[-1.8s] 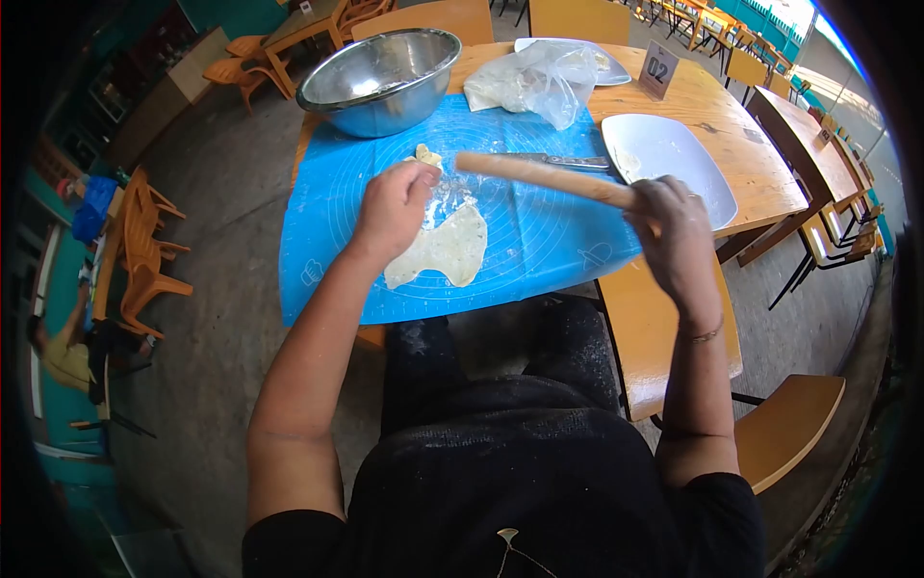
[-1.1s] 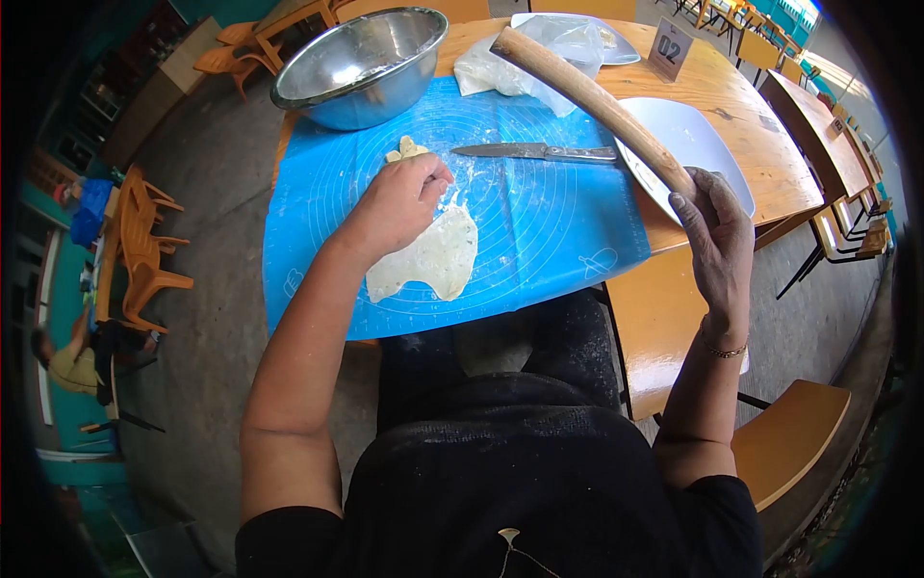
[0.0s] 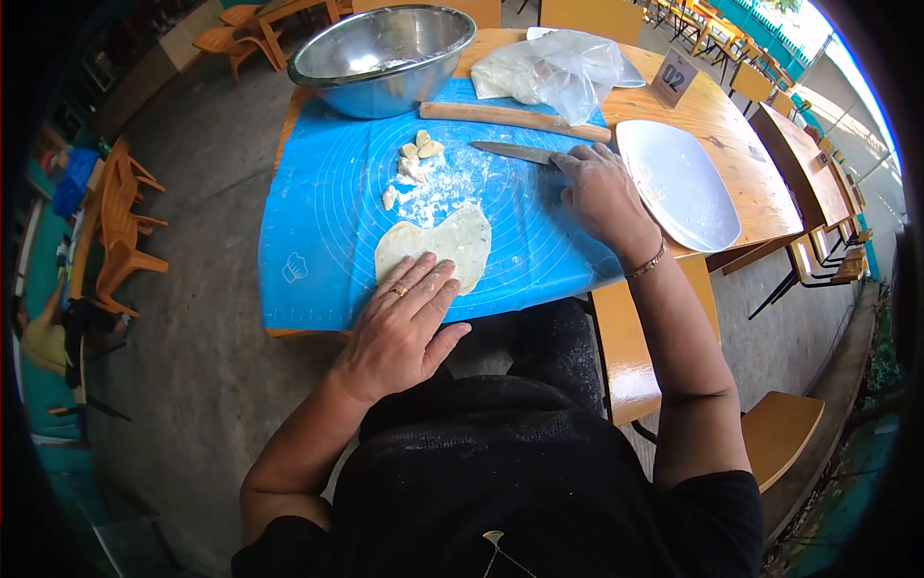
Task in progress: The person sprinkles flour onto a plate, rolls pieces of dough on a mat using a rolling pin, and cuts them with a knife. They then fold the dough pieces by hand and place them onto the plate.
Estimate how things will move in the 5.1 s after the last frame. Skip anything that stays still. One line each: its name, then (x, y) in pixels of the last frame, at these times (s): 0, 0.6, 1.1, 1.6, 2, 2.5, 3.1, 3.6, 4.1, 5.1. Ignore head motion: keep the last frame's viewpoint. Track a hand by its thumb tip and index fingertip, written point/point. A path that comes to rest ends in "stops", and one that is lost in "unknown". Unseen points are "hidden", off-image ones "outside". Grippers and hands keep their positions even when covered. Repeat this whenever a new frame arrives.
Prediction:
kitchen knife: (546, 158) (525, 247) (487, 296) (497, 298) (562, 341) (491, 319) (422, 312) (426, 323) (423, 318) (398, 316)
left hand: (459, 321)/(455, 283) (413, 256)/(415, 229) (432, 256)/(435, 210) (438, 249)/(448, 218) (435, 241)/(443, 216) (392, 242)/(400, 228) (410, 252)/(420, 228) (423, 260)/(431, 234) (422, 260)/(428, 234) (382, 266)/(377, 240)
right hand: (572, 176)/(559, 157) (579, 260)/(559, 221) (546, 308)/(522, 252) (547, 309)/(521, 260) (625, 340)/(592, 297) (543, 338)/(526, 276) (482, 342)/(475, 284) (468, 347)/(480, 310) (469, 350)/(467, 293) (460, 343)/(444, 294)

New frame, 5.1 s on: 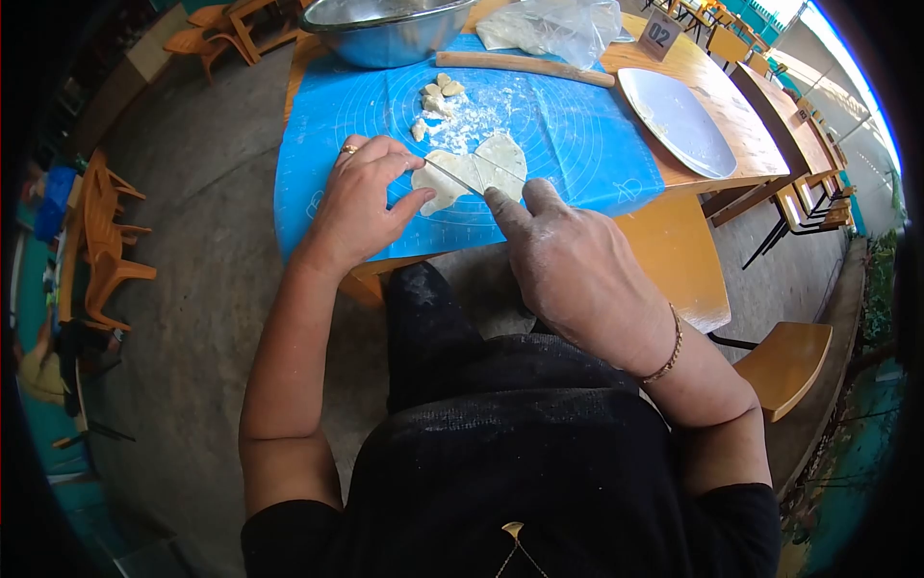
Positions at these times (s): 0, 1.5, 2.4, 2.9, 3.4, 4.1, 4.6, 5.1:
kitchen knife: (481, 195) (581, 111) stops
thin cut dough piece: (502, 153) (503, 149) (492, 132) (521, 151) (590, 145) (624, 77) (640, 94) (637, 91)
left hand: (423, 188)/(417, 163) (420, 161)/(404, 151) (493, 140)/(483, 116) (528, 133)/(521, 132) (555, 137)/(545, 133) (484, 142)/(473, 141) (481, 145)/(476, 143) (409, 157)/(400, 150)
right hand: (529, 238)/(508, 190) (510, 138)/(520, 137) (507, 139)/(507, 142) (560, 84)/(529, 105) (603, 128)/(603, 138) (625, 60)/(631, 68) (642, 77)/(645, 79) (498, 143)/(500, 136)

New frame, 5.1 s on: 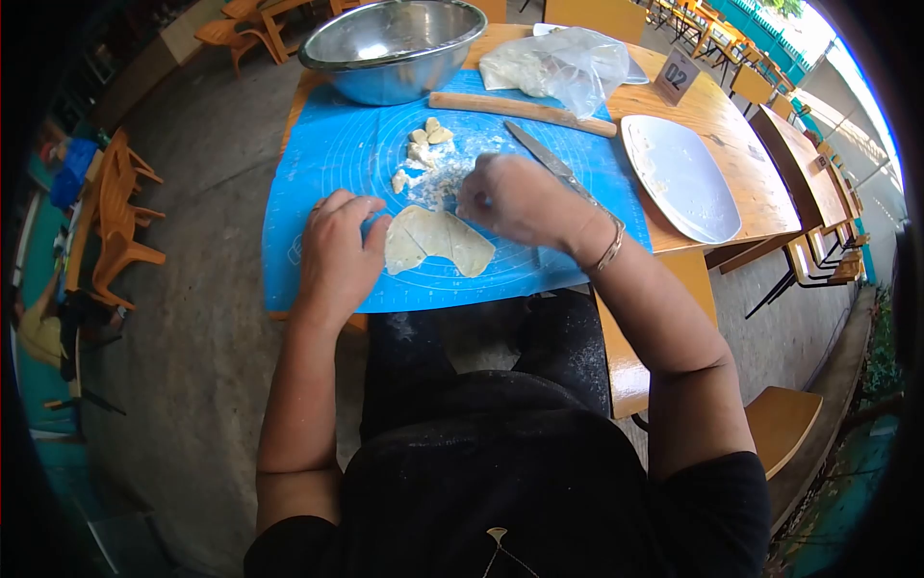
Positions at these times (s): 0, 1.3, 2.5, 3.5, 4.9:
thin cut dough piece: (468, 246) (471, 243) (582, 183) (646, 116) hidden
left hand: (382, 214)/(376, 205) (468, 237)/(477, 217) (482, 187)/(485, 169) (333, 216)/(325, 219) (336, 215)/(328, 219)
right hand: (473, 203)/(477, 194) (488, 230)/(491, 224) (591, 191)/(588, 188) (646, 96)/(645, 100) (623, 115)/(616, 108)

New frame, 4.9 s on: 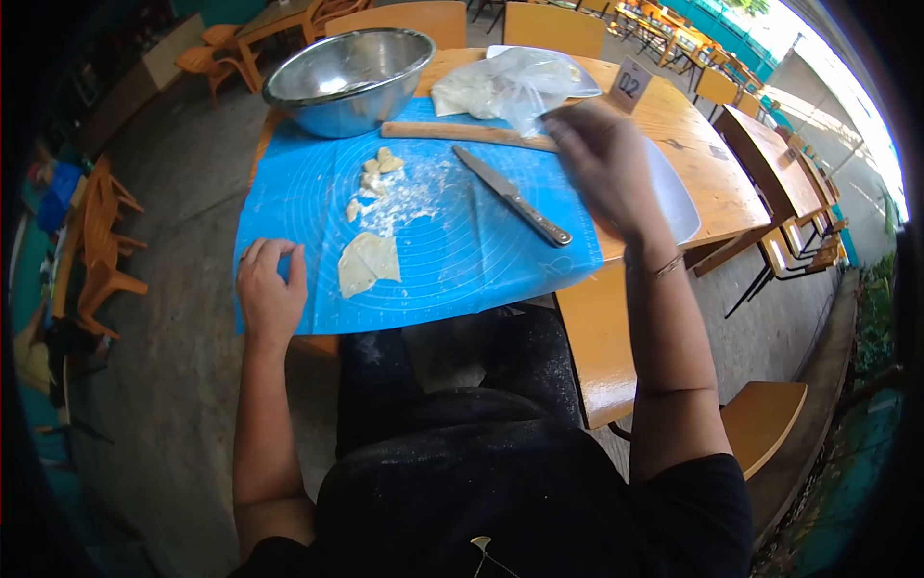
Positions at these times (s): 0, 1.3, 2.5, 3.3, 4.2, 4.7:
flat dough sheet: (368, 263) (368, 263) (368, 263) (368, 263) (506, 212) (672, 211)
thin cut dough piece: (381, 256) (384, 256) (645, 166) (630, 158) stops
right hand: (552, 128)/(547, 122) (367, 238)/(357, 228) (661, 150)/(655, 143) (372, 243)/(365, 227) (533, 188)/(517, 172) (687, 188)/(678, 184)

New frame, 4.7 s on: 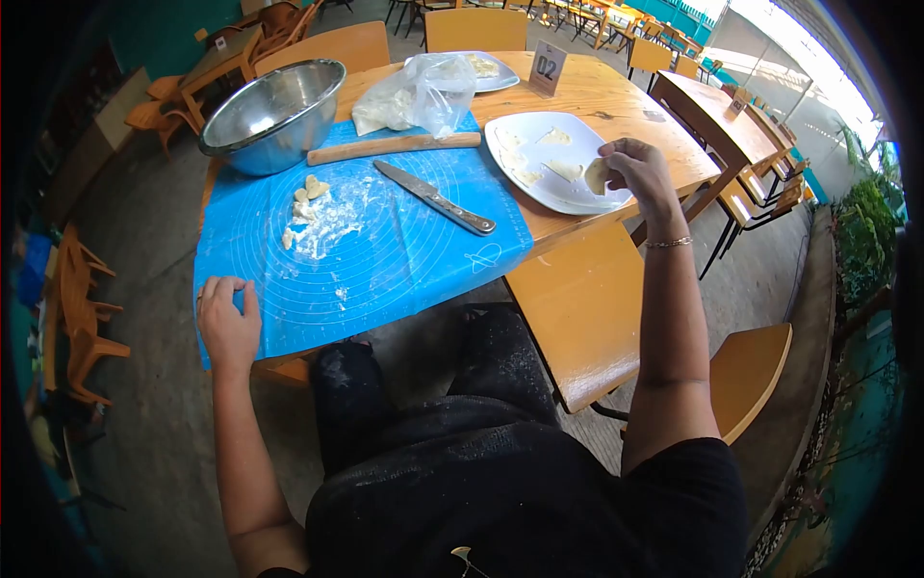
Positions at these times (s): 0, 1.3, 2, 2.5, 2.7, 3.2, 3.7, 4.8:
wooden rolling pin: (394, 144) (394, 144) (394, 144) (394, 144) (392, 146) (370, 118) (340, 257) (329, 269)
small dough lump: (318, 188) (314, 186) (321, 168) (350, 245) (362, 245) (353, 261) (343, 278) (343, 278)
left hand: (247, 281)/(239, 284) (310, 184)/(303, 171) (318, 175)/(312, 166) (352, 242)/(346, 235) (361, 243)/(357, 240) (351, 252)/(340, 255) (233, 248)/(233, 249) (318, 292)/(301, 287)
right hand: (609, 151)/(600, 149) (385, 235)/(395, 227) (386, 235)/(398, 228) (394, 171)/(397, 164) (400, 139)/(395, 134) (401, 118)/(390, 108) (381, 244)/(380, 232) (311, 244)/(345, 238)

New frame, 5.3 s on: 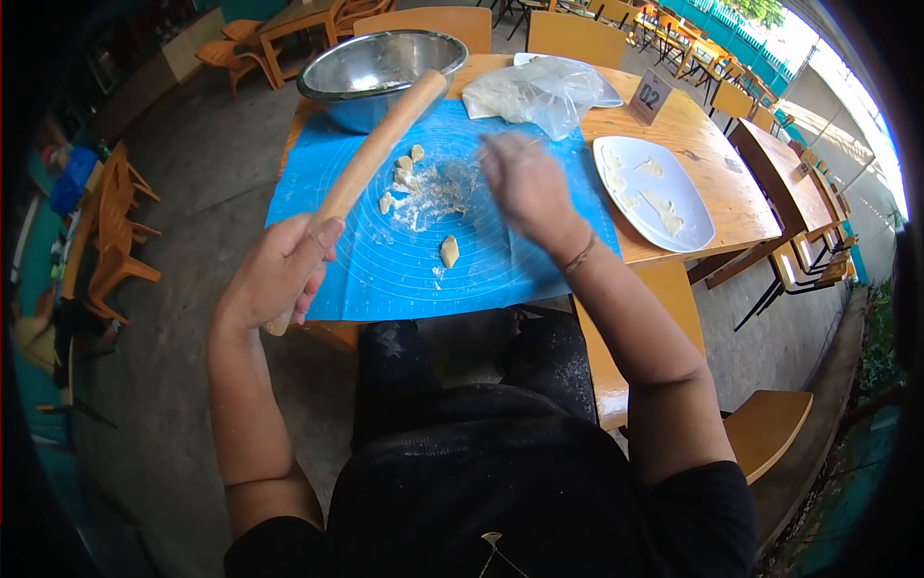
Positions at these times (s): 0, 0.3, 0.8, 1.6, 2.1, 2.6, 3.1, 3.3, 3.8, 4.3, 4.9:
wooden rolling pin: (351, 184) (366, 209) (434, 185) (496, 203) (480, 203) (412, 227) (435, 248) (436, 250) (439, 257) (435, 247) (422, 221)
kitchen knife: (519, 188) (519, 188) (519, 188) (519, 188) (542, 189) (553, 190) (565, 195) stops
left hand: (340, 216)/(331, 257) (334, 222)/(343, 273) (334, 154)/(440, 200) (510, 245)/(488, 256) (458, 265)/(428, 258) (391, 280)/(352, 285) (417, 282)/(394, 256) (413, 280)/(395, 249) (423, 274)/(396, 209) (407, 238)/(371, 186) (390, 189)/(360, 152)
right hand: (479, 157)/(488, 149) (413, 217)/(432, 175) (392, 308)/(385, 232) (518, 68)/(514, 90) (538, 91)/(530, 117) (552, 198)/(554, 190) (504, 170)/(506, 171) (473, 200)/(480, 191) (464, 216)/(476, 167) (454, 204)/(473, 156) unknown

